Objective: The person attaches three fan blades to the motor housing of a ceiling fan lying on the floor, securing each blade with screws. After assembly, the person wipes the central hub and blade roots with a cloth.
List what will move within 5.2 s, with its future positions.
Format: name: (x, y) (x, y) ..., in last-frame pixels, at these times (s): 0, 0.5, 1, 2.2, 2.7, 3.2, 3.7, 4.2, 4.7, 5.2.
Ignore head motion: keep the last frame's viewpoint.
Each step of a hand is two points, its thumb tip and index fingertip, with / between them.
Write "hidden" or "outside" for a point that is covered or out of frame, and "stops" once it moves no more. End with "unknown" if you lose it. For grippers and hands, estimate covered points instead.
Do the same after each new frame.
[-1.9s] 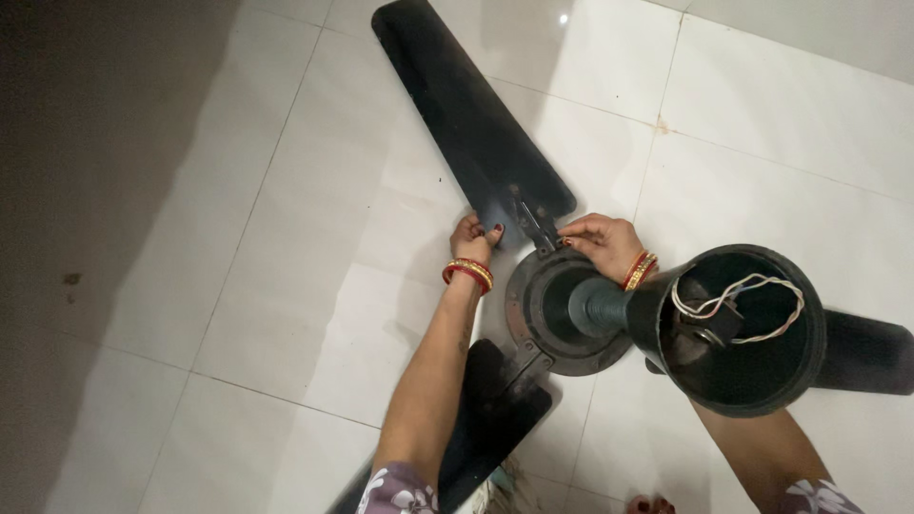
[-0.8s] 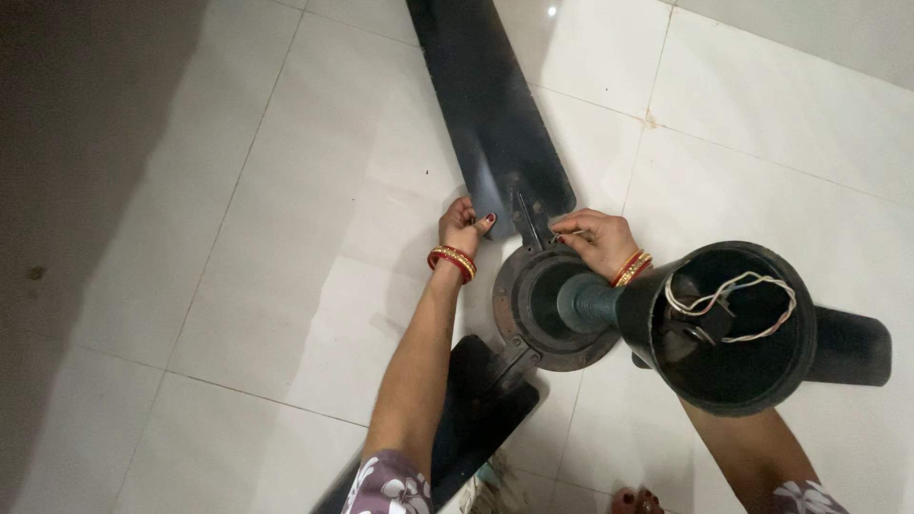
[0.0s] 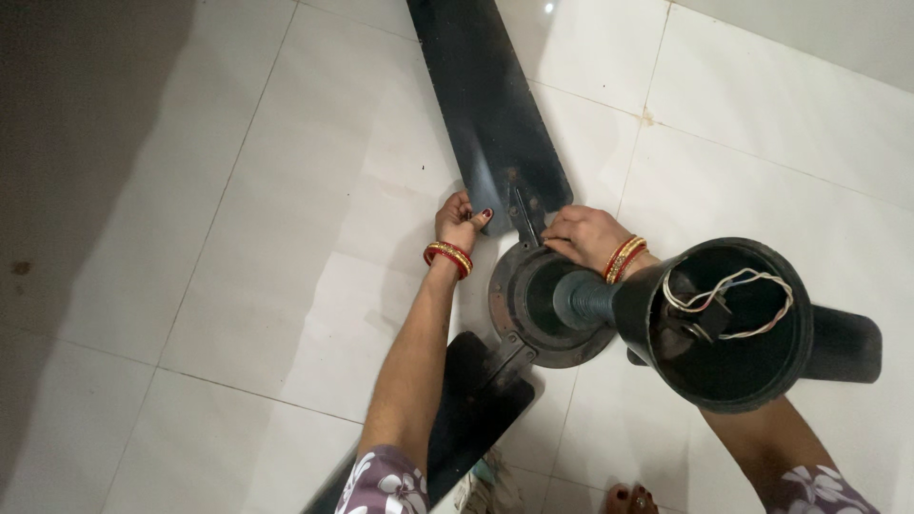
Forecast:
small metal screw: hidden hidden hidden hidden (521, 226) (523, 230) (524, 241) (525, 248) (524, 248) hidden
left hand: (488, 213)/(483, 197) (489, 213)/(479, 198) (489, 213)/(480, 197) (521, 210)/(521, 180) (477, 208)/(434, 198) (471, 203)/(463, 188) (481, 209)/(465, 185) (486, 204)/(466, 171) (484, 208)/(463, 178) (482, 210)/(463, 183)
right hand: (549, 242)/(546, 234) (538, 237)/(558, 233) (544, 240)/(550, 235) (531, 223)/(522, 209) (532, 231)/(521, 223) (533, 232)/(522, 225) (533, 240)/(523, 236) (534, 251)/(526, 245) (531, 248)/(526, 243) (521, 251)/(531, 239)

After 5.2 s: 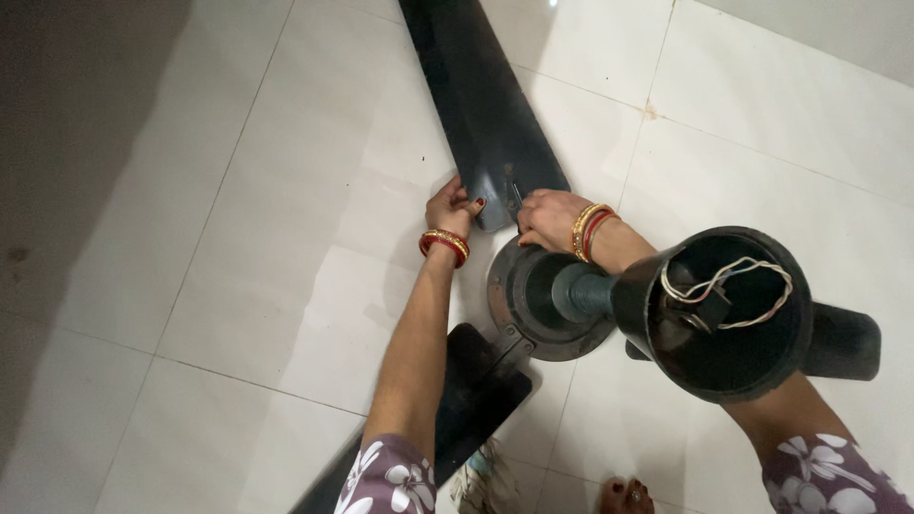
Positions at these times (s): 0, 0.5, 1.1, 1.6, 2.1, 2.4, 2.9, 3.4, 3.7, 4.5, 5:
black fan blade: (474, 91) (470, 87) (472, 94) (477, 95) (476, 96) (480, 96) (479, 103) (476, 119) stops
white patterned cloth: (484, 478) (484, 478) (484, 478) (484, 478) (484, 478) (484, 478) (484, 478) (484, 478) (488, 504) (517, 385) (527, 248)
left hand: (481, 204)/(461, 177) (478, 196)/(449, 174) (518, 233)/(524, 227) (528, 234)/(509, 192) (520, 232)/(499, 184) (520, 230)/(505, 186) (511, 244)/(506, 203) (511, 372)/(540, 343) (482, 490)/(517, 470) (496, 360)/(506, 303) (498, 247)/(510, 226)
right hand: (520, 244)/(530, 232) (555, 229)/(544, 218) (540, 230)/(557, 223) (545, 232)/(551, 214) (547, 233)/(542, 217) (558, 229)/(548, 212) (551, 231)/(541, 218) (546, 231)/(544, 221) (556, 233)/(545, 215) (545, 379)/(559, 359) (486, 294)/(505, 253)

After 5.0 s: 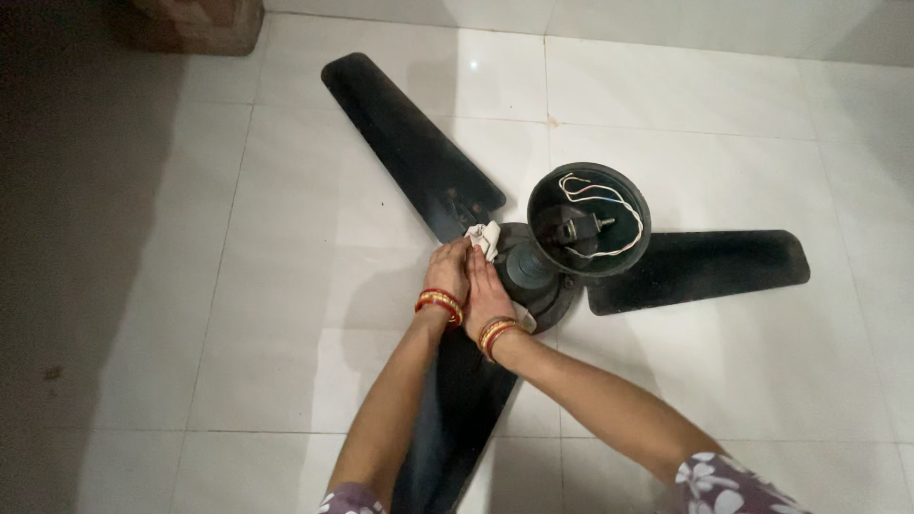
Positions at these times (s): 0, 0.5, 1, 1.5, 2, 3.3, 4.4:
black fan blade: (411, 148) (411, 148) (411, 148) (411, 148) (411, 148) (439, 152) (481, 146)
black ceiling fan with downrod and canopy: (523, 277) (523, 277) (523, 277) (523, 277) (520, 300) (523, 286) (534, 297)
white patterned cloth: (487, 248) (481, 292) (549, 300) (530, 298) (512, 326) (499, 202) (482, 330)
left hand: (465, 257)/(470, 237) (481, 309)/(484, 298) (541, 333)/(541, 322) (522, 353)/(518, 350) (525, 367)/(508, 366) (501, 393)/(521, 348) (477, 388)/(462, 326)
right hand: (466, 297)/(471, 259) (503, 340)/(488, 327) (576, 303)/(570, 303) (553, 321)/(549, 294) (542, 345)/(533, 336) (554, 237)/(553, 240) (474, 300)/(469, 279)

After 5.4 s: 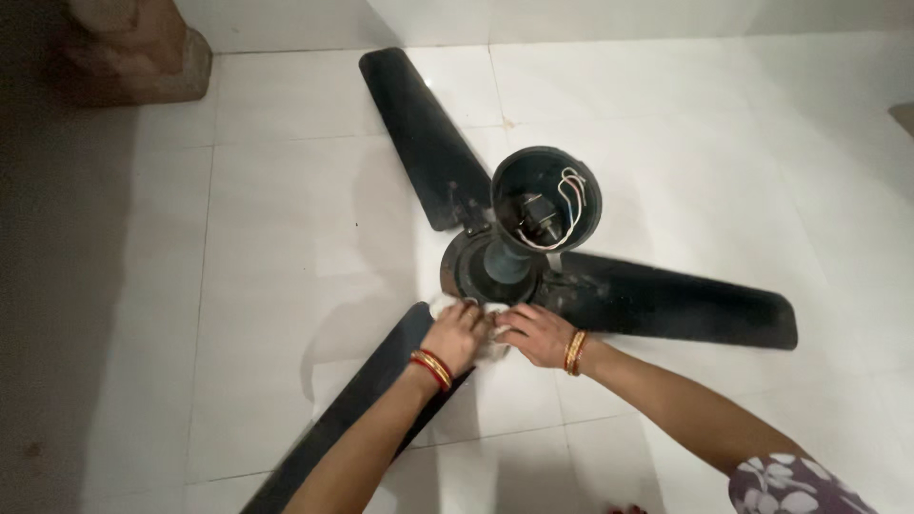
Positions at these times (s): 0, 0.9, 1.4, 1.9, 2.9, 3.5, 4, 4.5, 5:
white patterned cloth: (483, 326) (522, 329) (491, 357) (449, 294) (503, 318) (471, 306) (481, 310) (511, 315) (518, 302)
left hand: (478, 333)/(490, 311) (518, 372)/(520, 356) (476, 354)/(487, 343) (434, 331)/(438, 287) (493, 357)/(500, 319) (464, 334)/(469, 299) (478, 337)/(482, 316) (484, 339)/(496, 329) (497, 348)/(502, 319)
right hand: (516, 341)/(501, 338) (535, 349)/(526, 346) (509, 369)/(498, 370) (461, 332)/(445, 318) (527, 341)/(510, 316) (486, 332)/(477, 316) (504, 342)/(492, 333) (542, 330)/(530, 338) (516, 342)/(529, 303)

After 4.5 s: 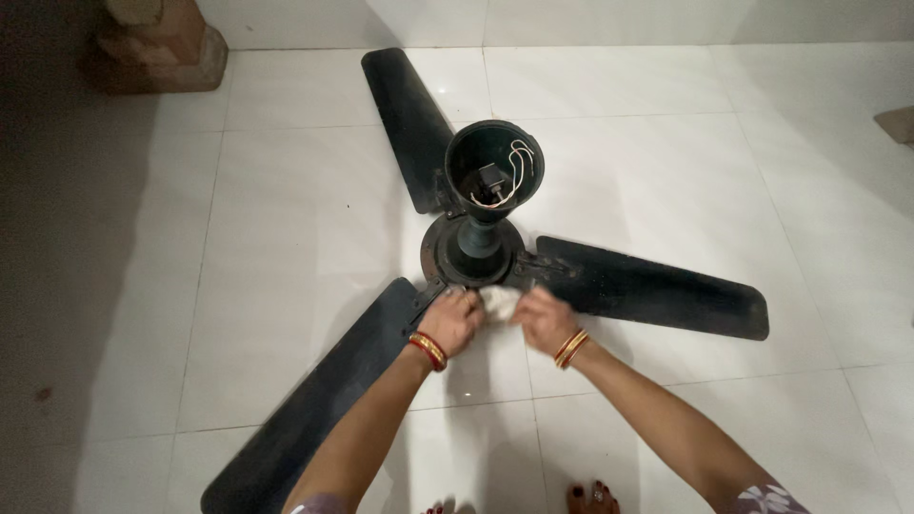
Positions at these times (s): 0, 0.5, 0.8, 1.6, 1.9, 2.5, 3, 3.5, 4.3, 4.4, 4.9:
white patterned cloth: (497, 303) (506, 292) (502, 293) (456, 299) (447, 269) (443, 249) (439, 265) (479, 295) (493, 293) (494, 293) (503, 291)
left hand: (470, 323)/(482, 316) (483, 334)/(489, 307) (476, 335)/(486, 308) (441, 311)/(442, 275) (437, 299)/(428, 267) (426, 250)/(423, 232) (422, 279)/(427, 274) (467, 321)/(476, 313) (476, 333)/(490, 321) (477, 325)/(488, 315) (472, 325)/(486, 284)
right hand: (526, 318)/(514, 325) (501, 329)/(515, 293) (510, 323)/(511, 294) (467, 303)/(463, 289) (439, 293)/(439, 265) (435, 237)/(444, 218) (441, 288)/(435, 260) (502, 317)/(486, 305) (517, 247)/(510, 232) (521, 259)/(515, 236) (512, 327)/(499, 301)

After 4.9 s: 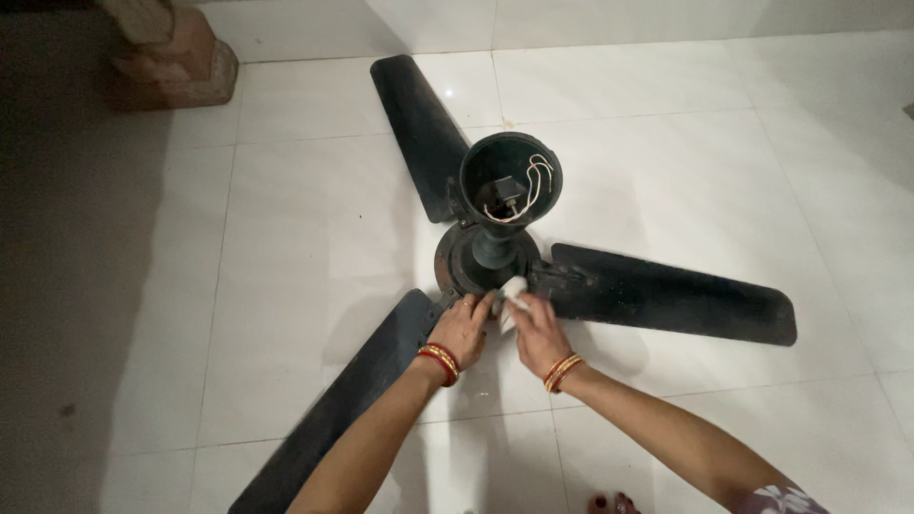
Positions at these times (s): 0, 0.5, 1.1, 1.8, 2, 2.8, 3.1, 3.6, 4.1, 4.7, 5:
white patterned cloth: (511, 297) (490, 302) (523, 304) (483, 297) (472, 304) (458, 288) (469, 287) (499, 297) (519, 321) (522, 286) (513, 293)
left hand: (482, 334)/(493, 291) (463, 301)/(472, 284) (477, 321)/(483, 311) (464, 348)/(470, 315) (466, 344)/(470, 315) (459, 333)/(456, 293) (468, 327)/(465, 288) (491, 337)/(498, 291) (501, 328)/(513, 310) (503, 324)/(508, 300) (501, 331)/(507, 309)
right hand: (523, 333)/(508, 308) (504, 306)/(487, 287) (542, 287)/(530, 269) (490, 324)/(473, 302) (488, 329)/(471, 308) (478, 311)/(464, 296) (496, 315)/(478, 299) (526, 314)/(508, 303) (533, 326)/(522, 315) (528, 313)/(520, 284) (534, 318)/(520, 293)

